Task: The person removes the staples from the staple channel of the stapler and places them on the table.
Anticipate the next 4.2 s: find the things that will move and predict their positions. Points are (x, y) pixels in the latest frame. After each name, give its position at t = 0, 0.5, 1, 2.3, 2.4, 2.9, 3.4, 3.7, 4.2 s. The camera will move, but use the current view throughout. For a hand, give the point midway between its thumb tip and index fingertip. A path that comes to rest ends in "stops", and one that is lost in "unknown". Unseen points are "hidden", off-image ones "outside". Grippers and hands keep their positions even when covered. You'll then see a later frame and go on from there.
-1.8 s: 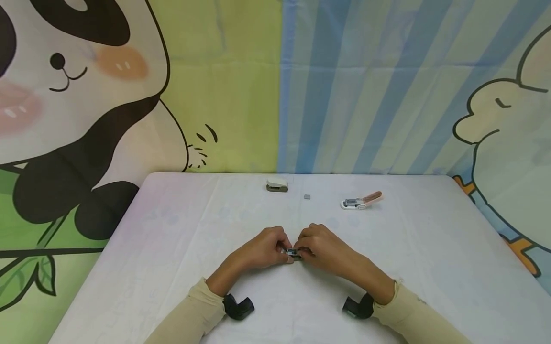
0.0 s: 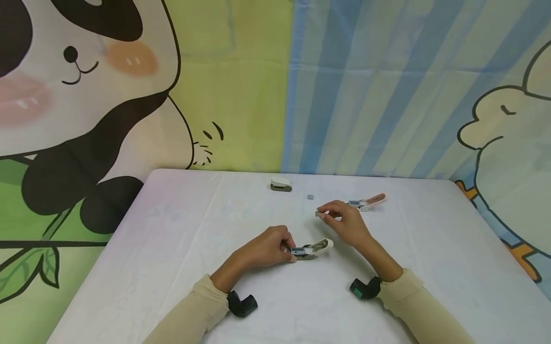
white and olive-green stapler: (309, 251) (309, 250) (308, 250) (310, 248) (309, 249) (311, 249) (311, 249) (313, 247) (324, 240)
small silver staple strip: (318, 214) (311, 205) stops
left hand: (293, 258) (293, 257) (292, 257) (293, 257) (293, 256) (292, 257) (292, 256) (294, 255) (303, 249)
right hand: (317, 213) (311, 206) (308, 205) (310, 224) (312, 235) (320, 251) (321, 251) (322, 248) (332, 241)

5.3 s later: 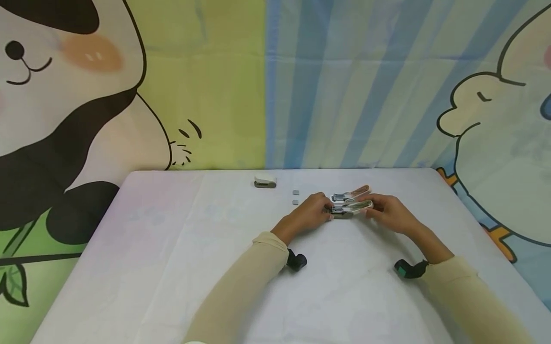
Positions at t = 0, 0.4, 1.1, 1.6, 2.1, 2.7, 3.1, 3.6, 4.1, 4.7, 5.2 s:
white and olive-green stapler: (265, 182) (265, 182) (265, 182) (265, 182) (264, 183) (264, 180) (264, 184) (264, 187) (271, 193) (279, 212) (284, 243)
left hand: (332, 213) (338, 213) (332, 213) (299, 199) (264, 179) (253, 179) (256, 184) (256, 190) (263, 196) (269, 218) (275, 246)
right hand: (359, 206) (366, 207) (372, 188) (330, 179) (290, 180) (269, 178) (267, 184) (267, 187) (274, 194) (285, 215) (290, 244)

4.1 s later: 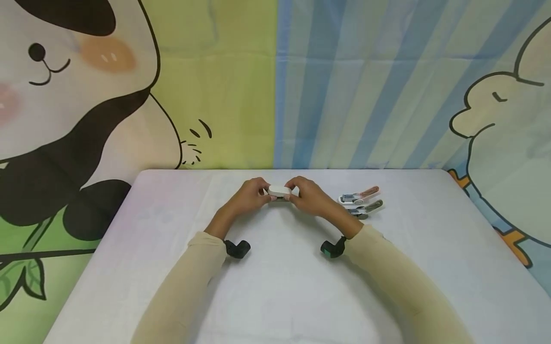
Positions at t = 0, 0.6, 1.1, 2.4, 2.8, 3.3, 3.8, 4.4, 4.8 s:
white and olive-green stapler: (280, 193) (289, 212) (292, 243) (293, 250) (295, 248) (295, 250) (303, 251) (299, 253) (294, 253)
left hand: (272, 195) (279, 218) (283, 246) (283, 255) stops
right hand: (283, 194) (294, 215) (298, 244) (283, 254) (286, 251) (297, 248) (311, 251) (298, 254) (294, 257)

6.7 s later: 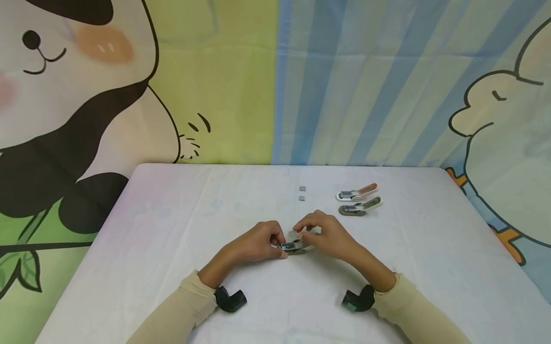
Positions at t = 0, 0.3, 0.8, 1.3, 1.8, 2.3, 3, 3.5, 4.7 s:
white and olive-green stapler: (297, 247) (300, 246) (300, 246) (300, 246) (301, 247) (300, 246) (298, 246) (296, 246) (331, 227)
small silver staple strip: (293, 234) (306, 215) (307, 214) (300, 208) (303, 208) (302, 208) (302, 208) (302, 208) hidden
left hand: (283, 252) (283, 252) (283, 253) (283, 253) (282, 253) (281, 253) (282, 253) (282, 252) (314, 233)
right hand: (294, 233) (307, 217) (310, 214) (301, 207) (307, 209) (307, 225) (312, 241) (303, 240) (352, 221)

